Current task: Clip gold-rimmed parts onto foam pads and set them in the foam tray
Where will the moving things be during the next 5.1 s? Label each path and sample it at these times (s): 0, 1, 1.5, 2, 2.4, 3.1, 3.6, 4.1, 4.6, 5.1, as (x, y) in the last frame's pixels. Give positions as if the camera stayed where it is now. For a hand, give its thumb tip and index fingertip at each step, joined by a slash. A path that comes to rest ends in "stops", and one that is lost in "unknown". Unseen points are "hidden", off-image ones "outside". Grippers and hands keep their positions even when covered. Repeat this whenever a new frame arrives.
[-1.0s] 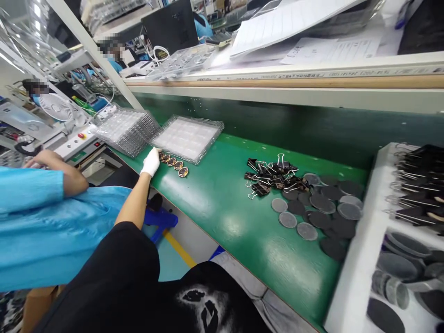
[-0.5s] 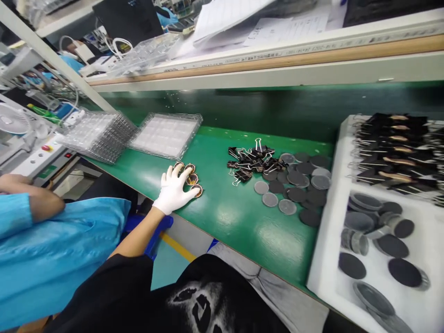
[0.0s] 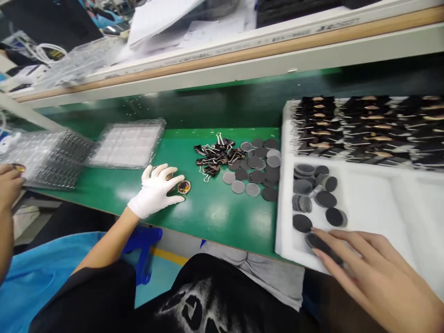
gold-rimmed round part: (184, 187) (251, 210) (256, 214) (273, 210) (260, 206) (267, 202) (276, 194) (273, 196) (267, 200) (251, 213)
dark round foam pad: (323, 248) (298, 215) (254, 213) (274, 210) (261, 208) (268, 204) (276, 196) (275, 199) (268, 201) (252, 215)
black binder clip: hidden hidden hidden hidden (243, 194) (245, 195) (253, 197) (254, 202) (255, 208) (243, 219)
black binder clip: hidden hidden hidden hidden (199, 161) (199, 161) (199, 161) (199, 161) (202, 168) (243, 194)
left hand: (182, 196)/(183, 178) (251, 221)/(250, 200) (253, 223)/(253, 206) unknown
right hand: (327, 258)/(312, 241) (301, 224)/(290, 202) (252, 218)/(254, 195) (263, 207)/(269, 201) (255, 205)/(255, 201) (262, 197)/(260, 195) (266, 192)/(267, 190) (271, 194)/(270, 192) (263, 197)/(261, 195) (246, 213)/(250, 204)

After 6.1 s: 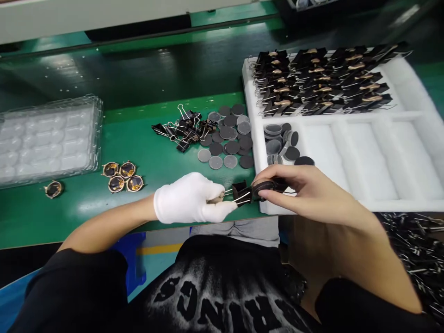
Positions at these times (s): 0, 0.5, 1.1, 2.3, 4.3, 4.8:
gold-rimmed round part: (264, 189) (265, 192) (253, 182) (412, 46) hidden hidden
dark round foam pad: (265, 187) (266, 190) (258, 182) (414, 44) hidden hidden
black binder clip: (256, 197) (274, 193) (274, 184) (427, 43) hidden hidden
black binder clip: (241, 193) (248, 201) (256, 180) (396, 50) hidden hidden
left hand: (231, 205)/(204, 202) (235, 213)/(209, 211) (237, 187)/(226, 193) (231, 193)/(240, 190) (140, 195)/(119, 169) (141, 191)/(130, 177)
right hand: (259, 192)/(255, 188) (259, 203)/(253, 205) (254, 195)/(241, 171) (398, 51)/(394, 47) unknown

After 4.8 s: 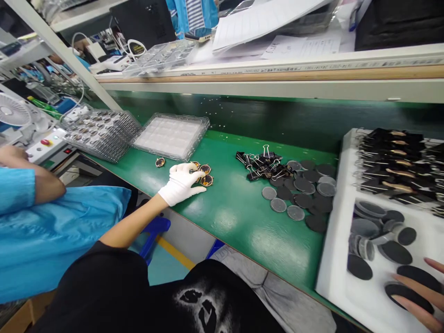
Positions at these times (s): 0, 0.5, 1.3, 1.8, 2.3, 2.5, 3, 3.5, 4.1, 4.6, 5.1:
gold-rimmed round part: (207, 180) (267, 187) (317, 190) (328, 198) (327, 210) (350, 206) (355, 203) (350, 217) (346, 226) stops
dark round foam pad: (389, 278) (368, 264) (326, 200) (324, 200) (324, 213) (347, 211) (351, 208) hidden hidden hidden hidden
left hand: (205, 188)/(204, 174) (263, 196)/(255, 191) (321, 187)/(318, 190) (319, 207)/(323, 193) (291, 191)/(280, 184) (261, 174)/(260, 163) (273, 175)/(267, 166) (303, 186)/(290, 182) (332, 218)/(323, 219) (347, 199)/(328, 216) (355, 222)/(312, 229)

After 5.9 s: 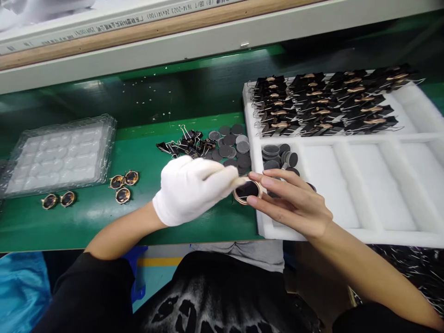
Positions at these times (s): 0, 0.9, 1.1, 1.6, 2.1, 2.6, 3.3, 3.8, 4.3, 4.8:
gold-rimmed round part: (247, 191) (251, 191) (250, 194) (247, 192) (246, 197) (244, 191) (250, 167) (246, 176) (257, 161) (254, 167)
dark round foam pad: hidden hidden hidden hidden hidden hidden (253, 170) (250, 177) (259, 160) (255, 167)
black binder clip: hidden hidden hidden hidden hidden hidden (235, 165) (233, 175) (241, 164) (242, 176)
left hand: (239, 180)/(230, 176) (252, 214)/(249, 174) (242, 197)/(244, 191) (247, 210)/(239, 196) (255, 197)/(235, 203) (225, 169)/(216, 179) (225, 163)/(216, 174) (239, 187)/(207, 190) (230, 183)/(207, 188) (234, 184)/(218, 192)
right hand: (254, 197)/(254, 191) (261, 197)/(254, 205) (255, 200)/(249, 212) (256, 204)/(245, 212) unknown

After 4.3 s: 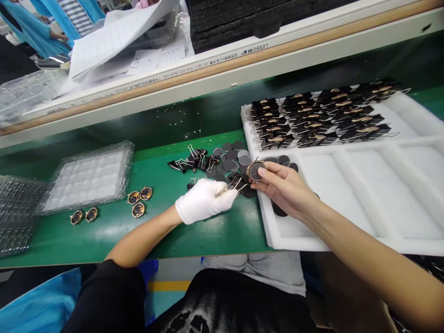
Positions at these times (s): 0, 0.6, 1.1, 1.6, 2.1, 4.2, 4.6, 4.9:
gold-rimmed round part: (256, 172) (253, 177) (258, 181) (264, 178) (269, 175) (252, 174) (268, 188) (436, 96)
dark round foam pad: (257, 171) (255, 177) (259, 182) (265, 182) (268, 179) (251, 175) (268, 190) (436, 96)
black binder clip: (243, 176) (245, 186) hidden hidden hidden (258, 188) (277, 207) (418, 101)
black binder clip: hidden hidden (215, 156) (268, 158) (276, 156) (247, 161) (260, 177) hidden
left hand: (234, 193)/(214, 199) (238, 194)/(224, 203) (225, 161)/(220, 159) (246, 126)/(258, 138) (288, 107)/(284, 127) (255, 119)/(251, 145) (261, 127)/(270, 160) (216, 206)/(227, 208)
right hand: (255, 169)/(251, 170) (254, 172)/(252, 174) (251, 179)/(245, 179) (259, 176)/(255, 176) (263, 172)/(260, 173) (265, 170)/(252, 163) (289, 193)/(270, 198) outside/(432, 94)

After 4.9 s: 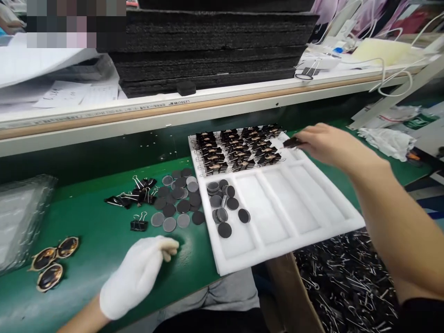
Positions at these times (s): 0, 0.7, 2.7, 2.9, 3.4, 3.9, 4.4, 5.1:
gold-rimmed round part: (295, 142) (281, 137) hidden hidden hidden hidden hidden hidden
dark round foam pad: (295, 142) (281, 137) hidden hidden hidden hidden hidden hidden
black binder clip: (289, 143) (276, 139) hidden hidden hidden hidden hidden hidden
gold-rimmed round part: (67, 247) (67, 247) (81, 248) (84, 243) (170, 234) (178, 229) (177, 214) (178, 214)
dark round foam pad: hidden hidden (234, 211) (233, 211) (229, 208) (185, 227) (183, 213) (183, 215)
black binder clip: hidden hidden hidden hidden hidden hidden (152, 198) (172, 205)
left hand: (160, 249)/(175, 247) (176, 246)/(185, 248) (93, 256)/(83, 239) (96, 247)/(81, 239) (178, 242)/(173, 224) (182, 243)/(174, 229) (155, 202)/(152, 197) (166, 201)/(164, 206)
right hand: (300, 144)/(293, 140) (284, 139)/(277, 135) (236, 216)/(233, 212) (231, 216)/(231, 207) (223, 206)/(223, 202) (166, 238)/(168, 228) (178, 215)/(182, 207) (178, 217)/(186, 207)

